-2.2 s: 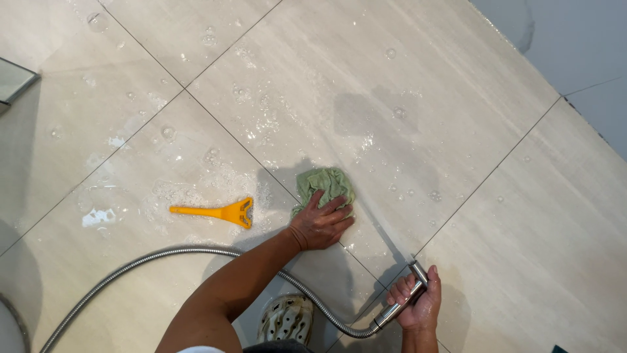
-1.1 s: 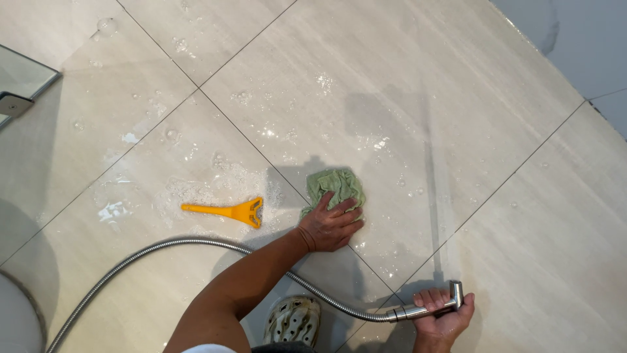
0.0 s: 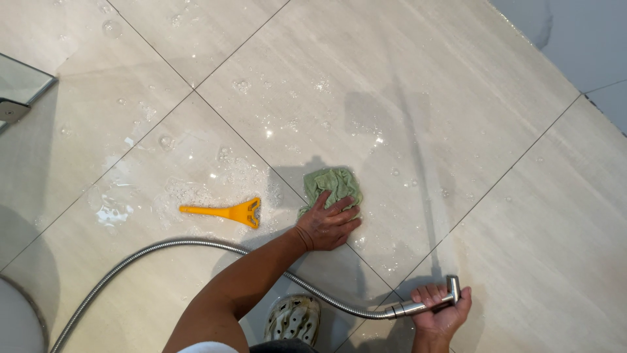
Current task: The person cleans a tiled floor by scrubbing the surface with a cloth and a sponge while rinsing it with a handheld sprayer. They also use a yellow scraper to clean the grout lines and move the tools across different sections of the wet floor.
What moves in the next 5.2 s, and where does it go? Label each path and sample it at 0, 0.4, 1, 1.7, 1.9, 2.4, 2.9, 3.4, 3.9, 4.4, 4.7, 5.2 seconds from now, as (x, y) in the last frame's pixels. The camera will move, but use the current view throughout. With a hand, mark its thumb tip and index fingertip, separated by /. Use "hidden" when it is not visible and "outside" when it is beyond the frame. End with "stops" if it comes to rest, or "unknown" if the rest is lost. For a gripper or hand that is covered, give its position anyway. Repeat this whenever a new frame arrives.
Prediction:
light green cloth: (332, 188) (331, 187) (331, 188) (332, 186) (332, 185) (332, 185) (331, 185) (332, 186) (379, 193) (410, 196) (421, 186) (446, 187)
chrome handheld sprayer with hose: (431, 302) (472, 340) (470, 314) (458, 299) (451, 299) (437, 296) (431, 300) (426, 302) (459, 291) (440, 308) (421, 311) (418, 304)
left hand: (346, 233)/(357, 221) (346, 231)/(356, 219) (346, 232)/(356, 220) (346, 231)/(356, 219) (346, 230)/(356, 219) (346, 229)/(356, 217) (346, 230)/(355, 218) (346, 230)/(356, 218) (386, 183)/(391, 175) (407, 221)/(424, 190) (412, 207)/(431, 177) (469, 157)/(471, 152)
right hand: (470, 289)/(445, 298) (512, 333)/(489, 337) (509, 302)/(482, 312) (500, 283)/(470, 294) (490, 281)/(462, 293) (474, 275)/(449, 288) (465, 275)/(441, 293) (459, 275)/(436, 294) (478, 280)/(452, 294) (476, 291)/(450, 305) (456, 291)/(434, 304) (458, 296)/(432, 300)

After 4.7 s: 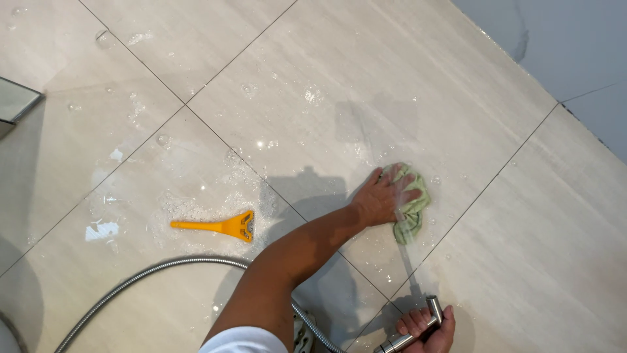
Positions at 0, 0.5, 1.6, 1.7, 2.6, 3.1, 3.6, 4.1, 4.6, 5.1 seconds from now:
light green cloth: (409, 201) (433, 200) (442, 185) (439, 185) (438, 183) (534, 191) (412, 183) (411, 183) (409, 183) (495, 231)
chrome handheld sprayer with hose: (418, 329) (415, 323) (433, 257) (433, 257) (429, 253) (431, 250) (435, 264) (425, 257) (417, 252) (406, 207)
left hand: (403, 222)/(419, 192) (452, 171)/(454, 166) (419, 258)/(405, 247) (419, 259)/(405, 249) (414, 252)/(403, 247) (412, 254)/(403, 252) (412, 267)/(402, 258) (407, 258)/(397, 252) (403, 251)/(393, 244) (392, 227)/(379, 171)
right hand: (452, 306)/(430, 321) (454, 311)/(428, 317) (408, 205)/(418, 198) (406, 204)/(410, 200) (424, 182)/(426, 182) outside (404, 192)/(405, 190) (413, 188)/(409, 185) (409, 190)/(405, 190) (589, 232)/(587, 233)

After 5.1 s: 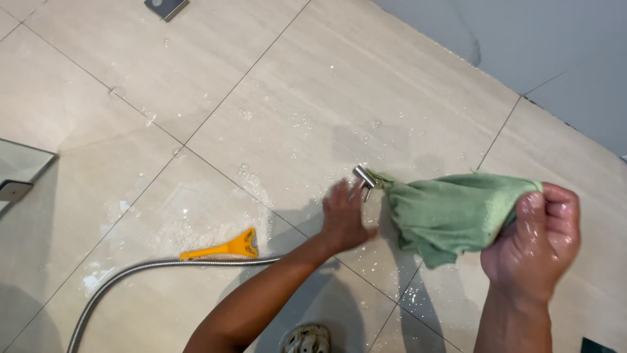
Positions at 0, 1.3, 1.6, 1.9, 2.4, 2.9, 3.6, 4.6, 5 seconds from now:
light green cloth: (456, 214) (390, 284) (389, 280) (400, 280) (398, 304) (442, 298) (515, 288) outside outside
left hand: (377, 231)/(357, 181) (371, 249)/(388, 250) (395, 293)/(400, 277) (400, 261)/(397, 261) (413, 299)/(420, 301) (378, 310)/(385, 311) (495, 279)/(491, 257) outside (602, 286)/(604, 260)
right hand: (531, 199)/(529, 200) (412, 268)/(389, 257) (399, 283)/(360, 282) (422, 263)/(409, 258) (354, 335)/(364, 320) (325, 341)/(326, 334) (573, 266)/(564, 271) outside outside

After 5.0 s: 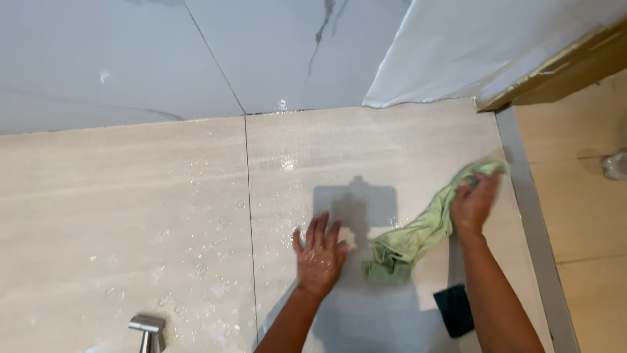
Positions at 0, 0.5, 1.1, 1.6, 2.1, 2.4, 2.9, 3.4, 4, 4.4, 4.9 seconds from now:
light green cloth: (426, 227) (450, 183) (442, 175) (449, 161) (448, 164) (445, 164) (447, 167) (367, 167) (395, 155) (298, 176) (431, 172)
left hand: (344, 246)/(336, 221) (327, 245)/(322, 222) (326, 241)/(321, 221) (329, 240)/(323, 218) (329, 240)/(324, 218) (329, 240)/(324, 217) (330, 241)/(325, 217) (327, 242)/(321, 218) (328, 237)/(321, 215) stops
right hand: (465, 180)/(484, 173) (481, 127)/(489, 115) (464, 118)/(472, 104) (474, 103)/(486, 95) (478, 107)/(491, 99) (475, 93)/(490, 93) (481, 107)/(490, 98) (369, 132)/(366, 122) (401, 120)/(418, 104) (299, 153)/(291, 135) (442, 147)/(478, 144)

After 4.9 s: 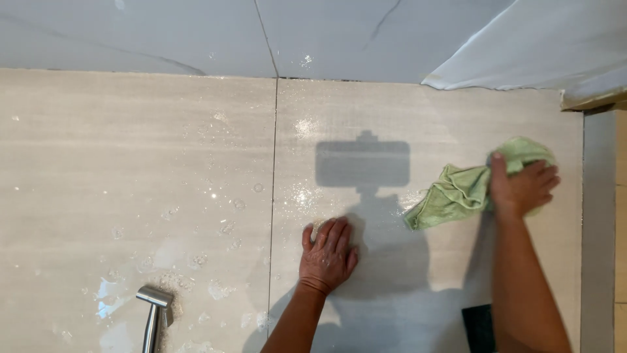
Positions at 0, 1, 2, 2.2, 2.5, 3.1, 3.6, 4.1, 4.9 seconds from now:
light green cloth: (475, 184) (427, 196) (171, 236) (254, 194) (465, 177) (182, 226) (543, 243) (454, 217) (540, 160)
left hand: (353, 249)/(347, 225) (341, 258)/(337, 235) outside outside/(186, 340) outside/(187, 327) outside/(190, 329) (236, 351)/(184, 318) outside/(191, 327) outside/(189, 328)
right hand: (497, 159)/(542, 161) (472, 163)/(457, 148) (166, 240)/(156, 225) (287, 179)/(276, 156) (463, 172)/(467, 155) (180, 224)/(171, 209) (571, 245)/(556, 219) (449, 214)/(462, 195) (538, 132)/(574, 122)

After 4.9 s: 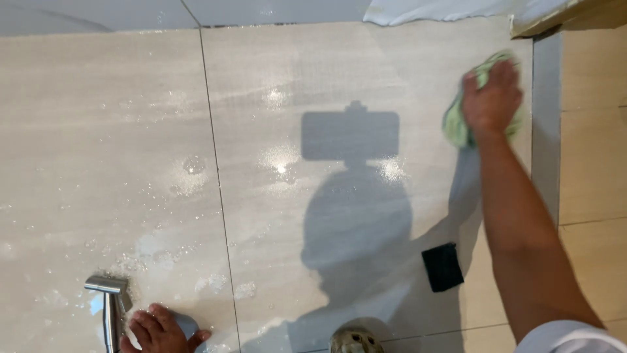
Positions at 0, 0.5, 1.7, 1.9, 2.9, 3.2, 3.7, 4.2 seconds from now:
light green cloth: (475, 103) (494, 134) (491, 248) (392, 229) (386, 137) (302, 213) (348, 225) (125, 282)
chrome handheld sprayer with hose: (110, 309) (110, 309) (110, 309) (110, 309) (110, 309) (227, 215) (225, 225) (172, 339)
dark green scouring sponge: (443, 267) (443, 267) (311, 280) (287, 335) (348, 287) stops
left hand: (203, 336)/(150, 309) (209, 336)/(152, 311) (336, 316)/(325, 298) outside/(300, 343) (234, 292)/(194, 274) (254, 244)/(207, 229) (230, 254)/(204, 247) outside
right hand: (471, 74)/(503, 61) (495, 117)/(505, 107) (486, 232)/(515, 225) (381, 225)/(399, 204) (373, 135)/(394, 109) (307, 207)/(298, 192) (346, 228)/(367, 201) (116, 266)/(122, 235)

